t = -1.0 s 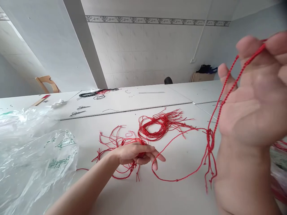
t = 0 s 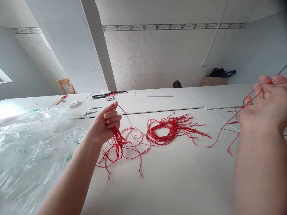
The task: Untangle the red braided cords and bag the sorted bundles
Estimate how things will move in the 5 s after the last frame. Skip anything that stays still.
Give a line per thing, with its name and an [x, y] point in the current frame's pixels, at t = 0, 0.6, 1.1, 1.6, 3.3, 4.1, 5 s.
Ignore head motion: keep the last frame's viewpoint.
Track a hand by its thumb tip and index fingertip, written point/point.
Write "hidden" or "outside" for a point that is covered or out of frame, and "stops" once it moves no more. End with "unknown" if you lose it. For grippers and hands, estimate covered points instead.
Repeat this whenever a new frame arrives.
bunch of red braided cords: [117, 139] [128, 142] [119, 136] [116, 139] [133, 140] [136, 142] [139, 144]
single red braided cord: [240, 110] [216, 107] [198, 104] hidden hidden hidden hidden
left hand: [115, 106]/[115, 103] [130, 113]/[134, 111] [110, 106]/[115, 99] [107, 105]/[111, 96] [134, 113]/[148, 116] [136, 114]/[154, 116] [143, 119]/[155, 122]

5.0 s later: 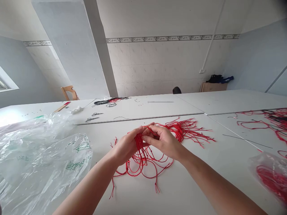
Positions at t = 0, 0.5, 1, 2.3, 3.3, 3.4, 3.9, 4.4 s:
bunch of red braided cords: [141, 150] [136, 148] [132, 151] [146, 153] [118, 145] [117, 145] [115, 142] [112, 141]
left hand: [144, 125]/[156, 128] [137, 121]/[151, 121] [133, 118]/[139, 123] [166, 152]/[166, 149] [126, 132]/[116, 140] [124, 127]/[115, 139] [118, 118]/[111, 129] [120, 120]/[113, 132]
right hand: [141, 140]/[144, 141] [168, 110]/[172, 120] [182, 103]/[179, 110] [244, 88]/[260, 99] [237, 89]/[248, 93] [237, 90]/[249, 93] [242, 89]/[243, 95] [250, 84]/[249, 95]

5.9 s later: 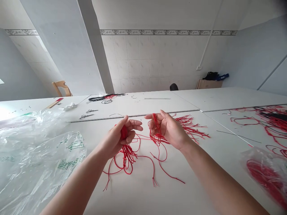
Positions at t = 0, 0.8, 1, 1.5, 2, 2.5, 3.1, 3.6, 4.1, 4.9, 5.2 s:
bunch of red braided cords: [127, 149] [129, 148] [131, 149] [129, 149] [126, 145] [128, 148] [130, 148] [126, 148] [123, 147] [137, 152] [141, 149]
left hand: [130, 115]/[141, 124] [132, 118]/[146, 121] [133, 120]/[145, 120] [135, 126]/[145, 125] [131, 121]/[140, 123] [138, 122]/[134, 132] [142, 123]/[138, 129] [131, 116]/[137, 124] [121, 114]/[133, 114] [132, 119]/[141, 115] [132, 119]/[143, 115]
right hand: [159, 109]/[146, 118] [143, 123]/[143, 128] [133, 137]/[132, 137] [138, 131]/[136, 133] [144, 125]/[148, 129] [137, 135]/[140, 134] [148, 117]/[140, 127] [146, 122]/[143, 128] [246, 82]/[249, 84] [129, 140]/[132, 140] [142, 129]/[146, 133]

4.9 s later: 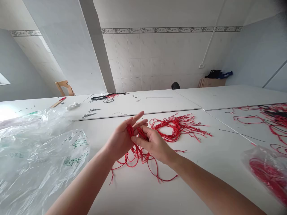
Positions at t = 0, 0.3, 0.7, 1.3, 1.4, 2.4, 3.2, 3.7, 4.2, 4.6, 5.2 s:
bunch of red braided cords: [139, 149] [143, 146] [158, 136] [166, 139] [159, 139] [147, 149] [156, 139] [172, 135] [145, 151] [149, 149] [154, 144]
left hand: [134, 117]/[142, 114] [134, 117]/[144, 113] [126, 113]/[140, 111] [117, 111]/[128, 109] [118, 111]/[128, 110] [130, 114]/[143, 113] [125, 112]/[140, 112] [119, 110]/[130, 108] [130, 114]/[142, 113] [135, 116]/[148, 116] [135, 121]/[150, 120]
right hand: [131, 137]/[134, 138] [144, 126]/[148, 130] [170, 104]/[176, 111] [165, 107]/[162, 105] [153, 115]/[150, 112] [136, 130]/[138, 133] [164, 108]/[168, 113] [176, 100]/[178, 106] [131, 137]/[132, 136] [137, 130]/[145, 136] [154, 113]/[152, 125]

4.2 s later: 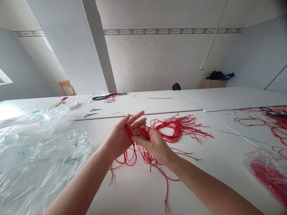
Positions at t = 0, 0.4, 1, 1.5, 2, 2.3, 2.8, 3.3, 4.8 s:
bunch of red braided cords: [146, 150] [150, 149] [155, 144] [186, 123] [152, 152] [150, 153] [159, 140] [166, 143] [153, 144]
left hand: [131, 114]/[143, 113] [136, 116]/[149, 116] [137, 121]/[151, 120] [120, 108]/[132, 106] [133, 115]/[146, 114] [136, 117]/[148, 115] [132, 114]/[147, 114] [130, 113]/[147, 115] [149, 127]/[156, 136]
right hand: [132, 137]/[133, 136] [138, 130]/[146, 136] [155, 113]/[153, 125] [208, 90]/[205, 95] [137, 128]/[138, 136] [132, 136]/[135, 138] [161, 112]/[167, 120] [155, 112]/[153, 122] [147, 121]/[140, 122]

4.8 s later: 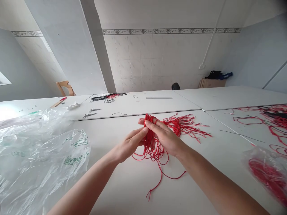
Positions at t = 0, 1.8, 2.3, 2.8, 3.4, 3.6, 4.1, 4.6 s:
bunch of red braided cords: [152, 143] [115, 138] hidden hidden [108, 137] stops
single red braided cord: hidden hidden hidden [157, 132] [193, 108] [191, 113] [183, 109] [187, 116]
left hand: [148, 127]/[155, 136] [94, 105]/[80, 127] unknown
right hand: [146, 121]/[139, 122] [162, 108]/[158, 121] [170, 131]/[171, 132] [151, 138]/[153, 138] [200, 93]/[200, 94] [190, 103]/[192, 105] [184, 105]/[186, 107] [184, 112]/[187, 114]

